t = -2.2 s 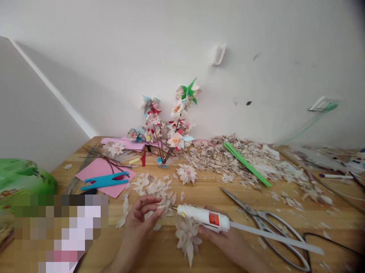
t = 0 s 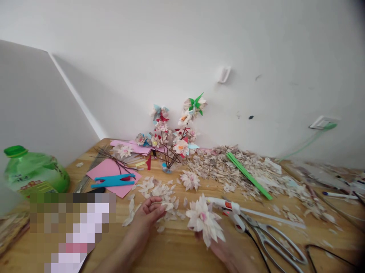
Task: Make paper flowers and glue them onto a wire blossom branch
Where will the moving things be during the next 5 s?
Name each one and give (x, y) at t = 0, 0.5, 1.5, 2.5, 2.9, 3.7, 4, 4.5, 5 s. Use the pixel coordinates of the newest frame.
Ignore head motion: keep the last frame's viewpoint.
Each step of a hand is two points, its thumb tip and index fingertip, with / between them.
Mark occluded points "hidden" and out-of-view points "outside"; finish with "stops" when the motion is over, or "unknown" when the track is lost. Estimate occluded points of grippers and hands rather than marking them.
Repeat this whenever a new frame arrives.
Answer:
large white paper flower with pink center: (204, 218) (202, 234) (189, 233) (192, 241) (193, 242) (188, 240) (185, 240) (184, 238) (185, 233)
left hand: (164, 205)/(161, 201) (165, 207)/(161, 200) (167, 239)/(184, 234) (172, 241)/(194, 235) (168, 240)/(193, 235) (161, 245)/(187, 221) (160, 247)/(188, 223) (161, 245)/(185, 217) (161, 237)/(165, 198)
right hand: (204, 216)/(197, 217) (200, 226)/(195, 228) (203, 233)/(193, 236) (200, 236)/(195, 243) (199, 237)/(195, 243) (200, 236)/(191, 241) (197, 237)/(188, 244) (196, 235)/(188, 242) (193, 228)/(190, 235)

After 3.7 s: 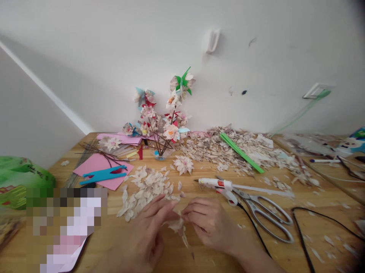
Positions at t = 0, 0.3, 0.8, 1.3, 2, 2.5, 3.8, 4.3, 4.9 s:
large white paper flower with pink center: (179, 223) (176, 223) (175, 222) (178, 216) (183, 216) (185, 215) (183, 230) stops
left hand: (153, 231)/(176, 206) (152, 233)/(177, 207) (153, 231)/(174, 202) (151, 224)/(151, 187) (148, 221)/(165, 188) (150, 217)/(166, 188) (108, 177)/(107, 173) (123, 177)/(124, 173) (147, 211)/(159, 196)
right hand: (191, 217)/(183, 223) (188, 219)/(180, 226) (188, 217)/(180, 224) (185, 211)/(182, 218) (178, 214)/(179, 218) (179, 215)/(182, 216) (186, 228)/(176, 224) (189, 255)/(173, 203) (189, 196)/(190, 192)

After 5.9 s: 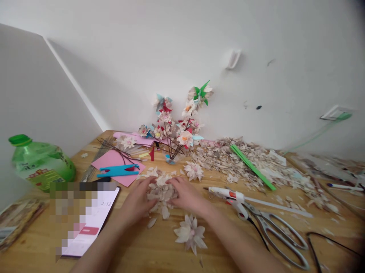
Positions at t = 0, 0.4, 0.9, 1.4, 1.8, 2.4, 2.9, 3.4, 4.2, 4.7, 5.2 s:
white paper petal: hidden hidden (174, 186) (171, 192) (169, 191) (168, 193) (167, 191) (169, 195) stops
left hand: (153, 197)/(156, 179) (145, 184)/(145, 171) (144, 182)/(143, 170) (145, 185)/(146, 171) (160, 189)/(156, 178) (164, 187)/(159, 184) (166, 192)/(160, 181) (166, 194)/(162, 183) stops
right hand: (171, 200)/(166, 185) (171, 182)/(169, 171) (173, 179)/(173, 173) (171, 187)/(172, 175) (172, 188)/(171, 175) (172, 191)/(171, 179) (171, 188)/(171, 179) (170, 192)/(173, 182) (173, 196)/(174, 185) (174, 197)/(170, 191) (175, 197)/(174, 191)

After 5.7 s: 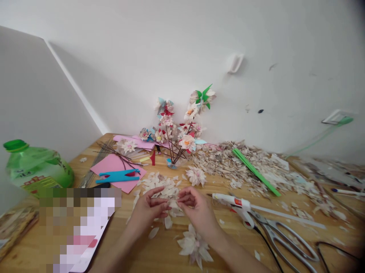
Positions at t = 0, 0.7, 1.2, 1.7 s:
white paper petal: (173, 204) (173, 203) (176, 202) (193, 210)
left hand: (172, 202)/(163, 189) (170, 202)/(159, 189) (175, 200)/(162, 189) (190, 205)/(172, 189)
right hand: (180, 203)/(180, 197) (180, 202)/(180, 195) (181, 203)/(185, 195) (199, 211)/(203, 203)

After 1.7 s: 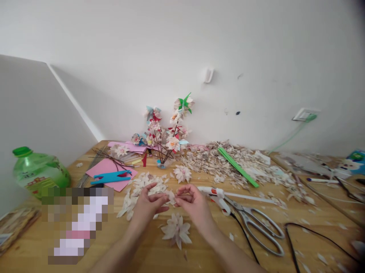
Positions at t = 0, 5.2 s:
white paper petal: (172, 199) (183, 161)
large silver scissors: (246, 215) (213, 185)
left hand: (170, 194)/(157, 184) (182, 164)/(177, 160)
right hand: (175, 198)/(180, 192) (210, 202)/(212, 193)

